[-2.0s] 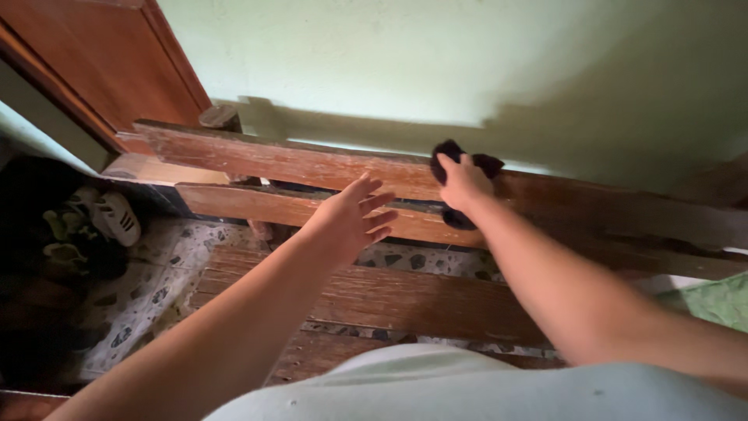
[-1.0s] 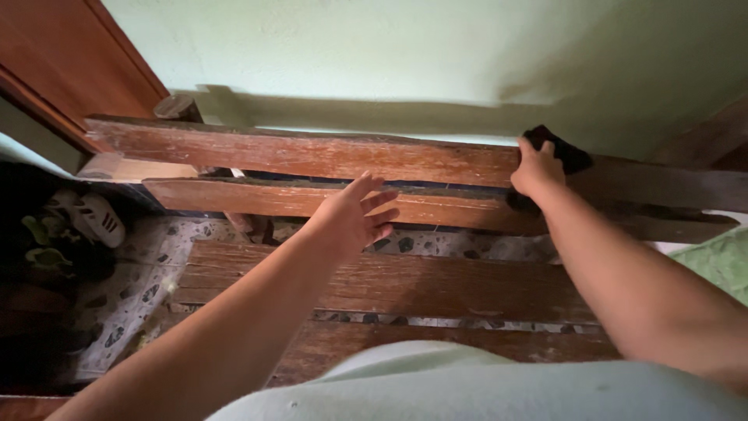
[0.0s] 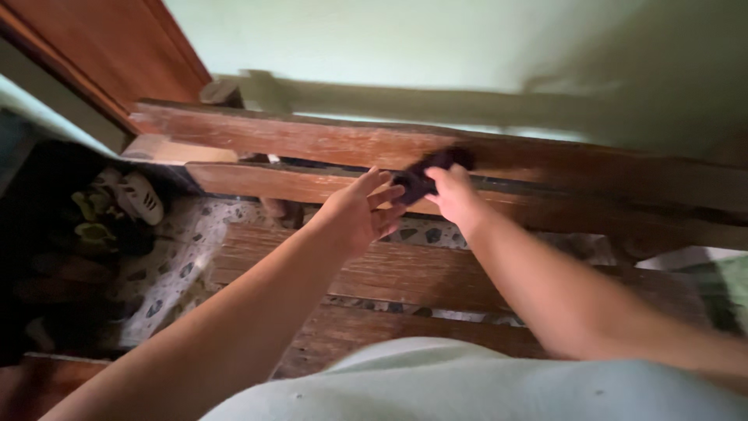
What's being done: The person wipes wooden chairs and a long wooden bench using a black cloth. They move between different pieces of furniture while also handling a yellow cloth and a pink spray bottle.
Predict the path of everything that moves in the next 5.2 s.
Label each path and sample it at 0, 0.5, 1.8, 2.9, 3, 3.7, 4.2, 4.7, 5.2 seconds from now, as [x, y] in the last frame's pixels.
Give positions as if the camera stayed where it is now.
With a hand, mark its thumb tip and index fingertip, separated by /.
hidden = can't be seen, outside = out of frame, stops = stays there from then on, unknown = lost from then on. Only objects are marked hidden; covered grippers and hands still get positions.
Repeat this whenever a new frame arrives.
black cloth: [430, 172] [507, 184] [315, 184] [425, 206] [419, 204] [510, 223] [471, 218] [542, 227] [484, 222]
left hand: [376, 169]/[390, 177] [306, 193]/[326, 197] [248, 203]/[273, 207] [320, 200]/[338, 205] [324, 201]/[341, 205] [358, 201]/[372, 207] [392, 202]/[404, 208] [398, 198]/[409, 204] [412, 201]/[423, 208]
right hand: [437, 170]/[440, 164] [500, 176]/[498, 176] [320, 200]/[302, 176] [421, 215]/[414, 188] [414, 212]/[405, 185] [503, 230]/[505, 203] [468, 224]/[463, 199] [535, 237]/[536, 208] [483, 232]/[475, 202]

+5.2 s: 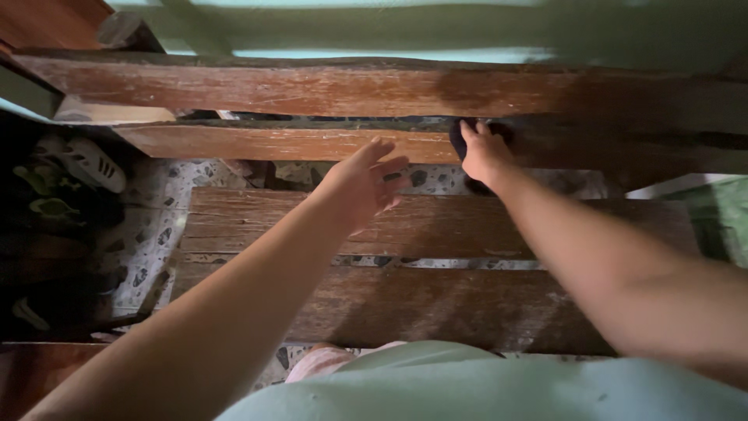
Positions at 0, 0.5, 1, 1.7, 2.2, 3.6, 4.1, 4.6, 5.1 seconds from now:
black cloth: [475, 145] [550, 147] [535, 155] [579, 165] [486, 151] [359, 141] [300, 134] [455, 136] [364, 136]
left hand: [377, 142]/[393, 146] [383, 142]/[399, 147] [395, 146]/[407, 153] [389, 147]/[402, 151] [388, 146]/[404, 150] [249, 168]/[277, 170] [177, 165]/[212, 166] [188, 164]/[223, 166] [194, 157]/[227, 159]
right hand: [474, 157]/[464, 119] [545, 156]/[542, 127] [529, 168]/[523, 137] [575, 157]/[576, 132] [481, 155]/[480, 119] [345, 139]/[341, 94] [322, 120]/[312, 124] [445, 134]/[457, 122] [378, 118]/[373, 119]

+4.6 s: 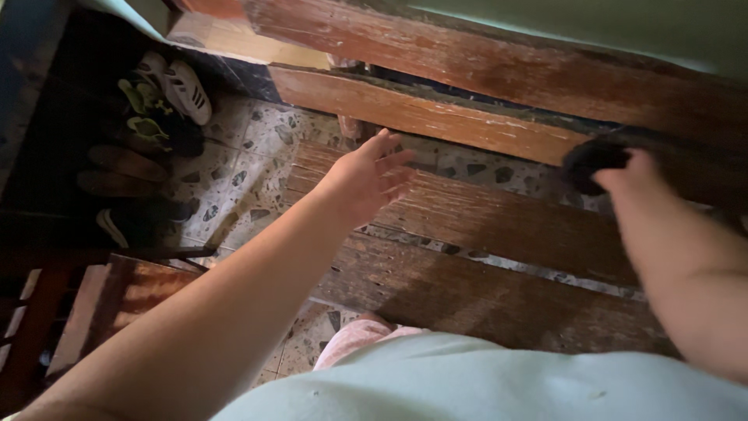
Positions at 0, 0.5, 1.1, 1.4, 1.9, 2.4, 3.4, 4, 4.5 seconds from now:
black cloth: [596, 161] [504, 137] [617, 86] [650, 92] [442, 58] [564, 102] [433, 68] [271, 29] [357, 61]
left hand: [383, 133]/[399, 141] [397, 128]/[413, 136] [412, 127]/[430, 136] [416, 119]/[432, 129] [407, 115]/[425, 122] [377, 113]/[399, 114] [233, 124]/[271, 117] [209, 145]/[242, 137] [250, 144]/[281, 140]
right hand: [588, 157]/[602, 147] [530, 123]/[520, 121] [675, 65]/[652, 59] [694, 69]/[668, 63] [482, 38]/[463, 34] [610, 87]/[591, 80] [475, 38]/[456, 33] [297, 8]/[277, 0] [389, 44]/[366, 32]

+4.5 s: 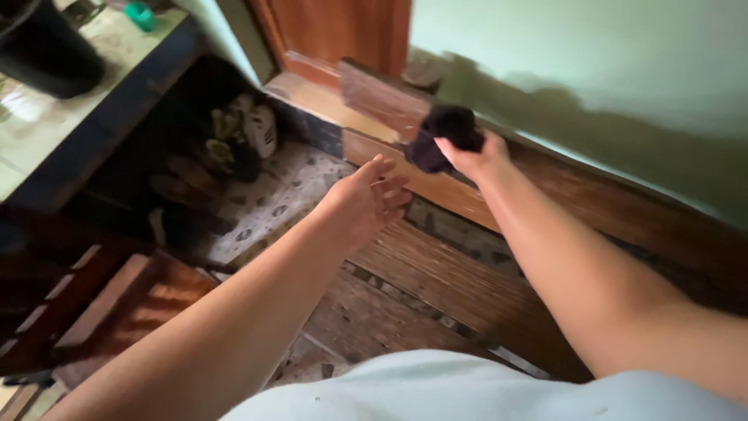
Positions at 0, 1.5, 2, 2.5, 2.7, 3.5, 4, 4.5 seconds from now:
black cloth: [444, 137] outside outside outside outside outside outside outside
left hand: [377, 160]/[394, 166] [623, 255]/[620, 254] [606, 252]/[606, 254] [613, 260]/[609, 264] [639, 270]/[633, 276] outside outside outside
right hand: [474, 131]/[457, 119] outside outside outside outside outside outside outside

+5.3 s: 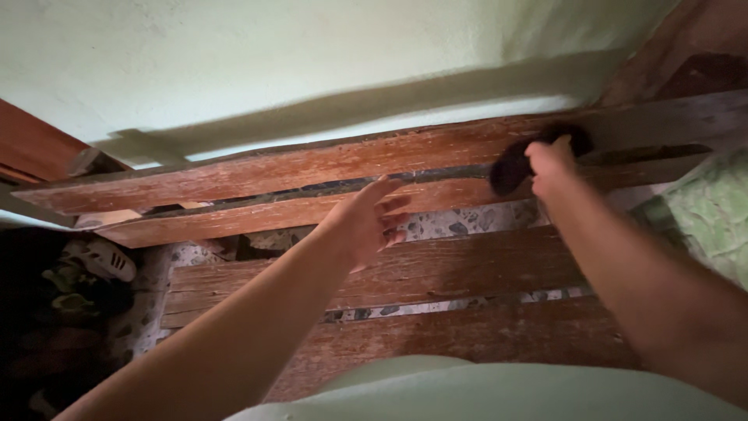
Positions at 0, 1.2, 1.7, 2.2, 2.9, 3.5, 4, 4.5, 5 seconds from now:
black cloth: [533, 157] [555, 144] [472, 169] [567, 140] [464, 168] [548, 150] [497, 170] [509, 187] [420, 201]
left hand: [387, 180]/[402, 185] [361, 185]/[380, 188] [364, 189]/[381, 193] [356, 193]/[372, 195] [359, 193]/[376, 195] [353, 203]/[366, 204] [349, 206]/[366, 206] [345, 198]/[364, 204] [348, 203]/[371, 206]
right hand: [524, 154]/[562, 136] [537, 136]/[539, 139] [486, 149]/[489, 149] [553, 135]/[562, 132] [472, 152]/[477, 148] [522, 131]/[529, 128] [510, 154]/[513, 153] [522, 170]/[519, 171] [439, 182]/[432, 184]

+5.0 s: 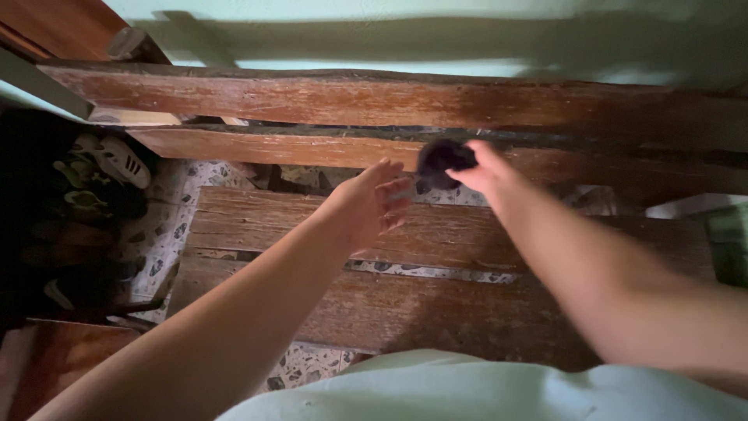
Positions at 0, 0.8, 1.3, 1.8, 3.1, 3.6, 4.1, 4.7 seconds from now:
black cloth: [444, 164] [483, 176] [531, 171] [465, 179] [454, 184] [548, 174] [451, 166] [615, 143]
left hand: [384, 162]/[404, 167] [390, 171]/[406, 176] [384, 173]/[403, 179] [388, 176]/[406, 182] [384, 177]/[404, 183] [382, 173]/[401, 178] [394, 171]/[413, 180] [396, 171]/[415, 174]
right hand: [466, 144]/[458, 147] [502, 165]/[501, 170] [525, 188]/[540, 166] [483, 164]/[477, 167] [471, 167]/[468, 169] [568, 161]/[568, 161] [472, 148]/[466, 149] [606, 151]/[628, 129]

